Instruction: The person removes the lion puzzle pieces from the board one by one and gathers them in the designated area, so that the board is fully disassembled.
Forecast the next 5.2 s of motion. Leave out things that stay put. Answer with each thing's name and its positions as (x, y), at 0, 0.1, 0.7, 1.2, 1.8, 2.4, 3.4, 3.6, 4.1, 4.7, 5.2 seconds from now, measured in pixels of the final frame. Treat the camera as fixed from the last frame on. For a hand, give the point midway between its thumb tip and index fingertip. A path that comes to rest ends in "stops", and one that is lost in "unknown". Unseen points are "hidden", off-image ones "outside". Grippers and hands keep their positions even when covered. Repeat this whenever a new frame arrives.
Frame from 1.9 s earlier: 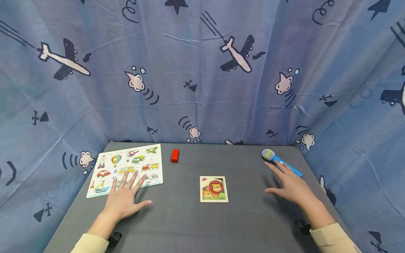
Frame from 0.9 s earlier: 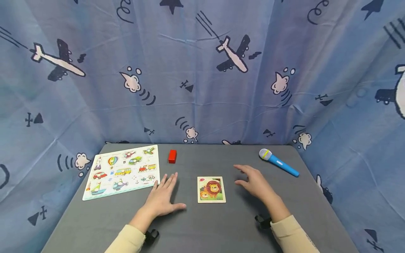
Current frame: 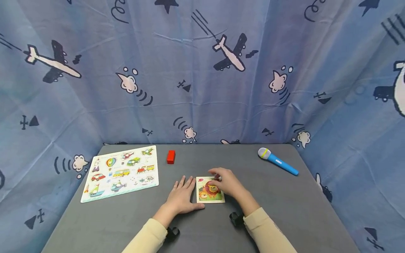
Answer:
puzzle corner piece with pink mark: (202, 181) (202, 181) (202, 181) (201, 181) (202, 179) (204, 174) (236, 169) stops
right hand: (215, 177) (214, 178) (207, 182) (207, 181) (207, 181) (211, 172) (243, 165) (243, 168) (239, 160) (227, 165) (218, 173)

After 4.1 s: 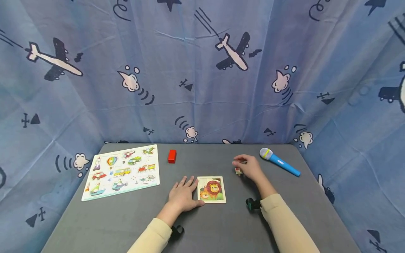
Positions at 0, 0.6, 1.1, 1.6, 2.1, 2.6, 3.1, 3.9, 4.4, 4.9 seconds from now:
puzzle edge piece with top of mane: (211, 183) (211, 183) (211, 183) (211, 183) (210, 180) (211, 180) (210, 176) (235, 168) (246, 168) (250, 170)
right hand: (240, 160) (229, 165) (219, 173) (212, 181) (212, 183) (214, 180) (217, 175) (242, 167) (254, 165) (257, 167)

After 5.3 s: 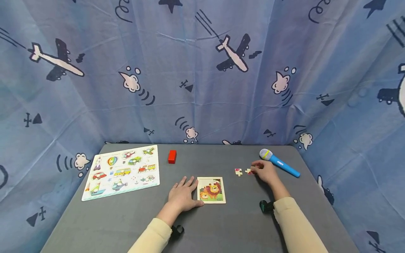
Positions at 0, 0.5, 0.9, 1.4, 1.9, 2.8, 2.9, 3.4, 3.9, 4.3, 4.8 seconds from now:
puzzle corner piece with mane and greenery: (218, 183) (218, 183) (218, 183) (218, 183) (218, 183) (218, 182) (218, 181) (219, 178) (235, 168) (246, 165) (257, 167)
right hand: (258, 166) (249, 161) (235, 168) (223, 177) (220, 183) (221, 183) (221, 183) (222, 179) (242, 165) (252, 163) (263, 164)

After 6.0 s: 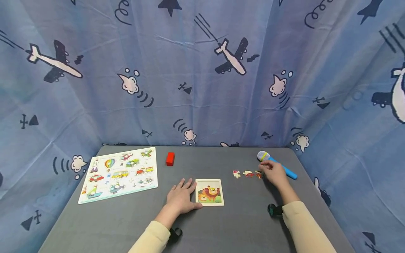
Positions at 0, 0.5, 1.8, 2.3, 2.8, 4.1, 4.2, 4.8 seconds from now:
puzzle edge piece with orange cub: (201, 193) (201, 193) (201, 193) (201, 193) (203, 190) (236, 179) (237, 180) (238, 182)
right hand: (266, 164) (255, 161) (213, 181) (207, 191) (207, 190) (241, 177) (243, 177) (245, 180)

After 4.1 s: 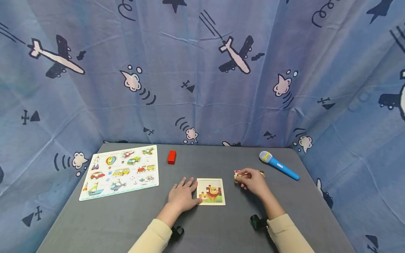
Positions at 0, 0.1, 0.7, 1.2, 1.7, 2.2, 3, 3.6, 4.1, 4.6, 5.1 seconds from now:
puzzle center piece with lion face: (211, 191) (211, 191) (211, 191) (211, 191) (211, 191) (211, 191) (211, 190) (212, 189) (212, 189) (211, 189) (216, 183)
right hand: (243, 177) (245, 177) (247, 180) (247, 182) (244, 175) (228, 180) (214, 189) (215, 189) (215, 188) (215, 188) (220, 181)

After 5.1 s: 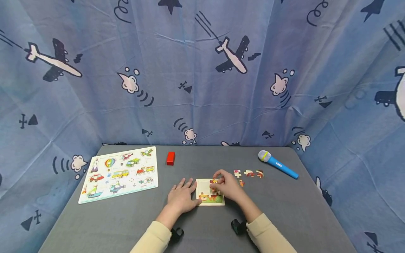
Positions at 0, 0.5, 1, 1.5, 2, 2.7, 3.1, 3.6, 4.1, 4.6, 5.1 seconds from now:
puzzle center piece with lion face: (215, 183) (236, 177) (252, 180) (252, 183) (252, 183) (253, 184) (253, 184) (253, 184) (253, 184) (253, 184) hidden
puzzle edge piece with side of mane: (217, 190) (217, 190) (217, 190) (217, 190) (217, 190) (217, 190) (216, 188) (216, 188) (216, 187) (224, 183) (246, 182)
right hand: (219, 181) (240, 175) (257, 179) (257, 181) (250, 177) (231, 180) (221, 183) (219, 188) (219, 188) (230, 183) (252, 179)

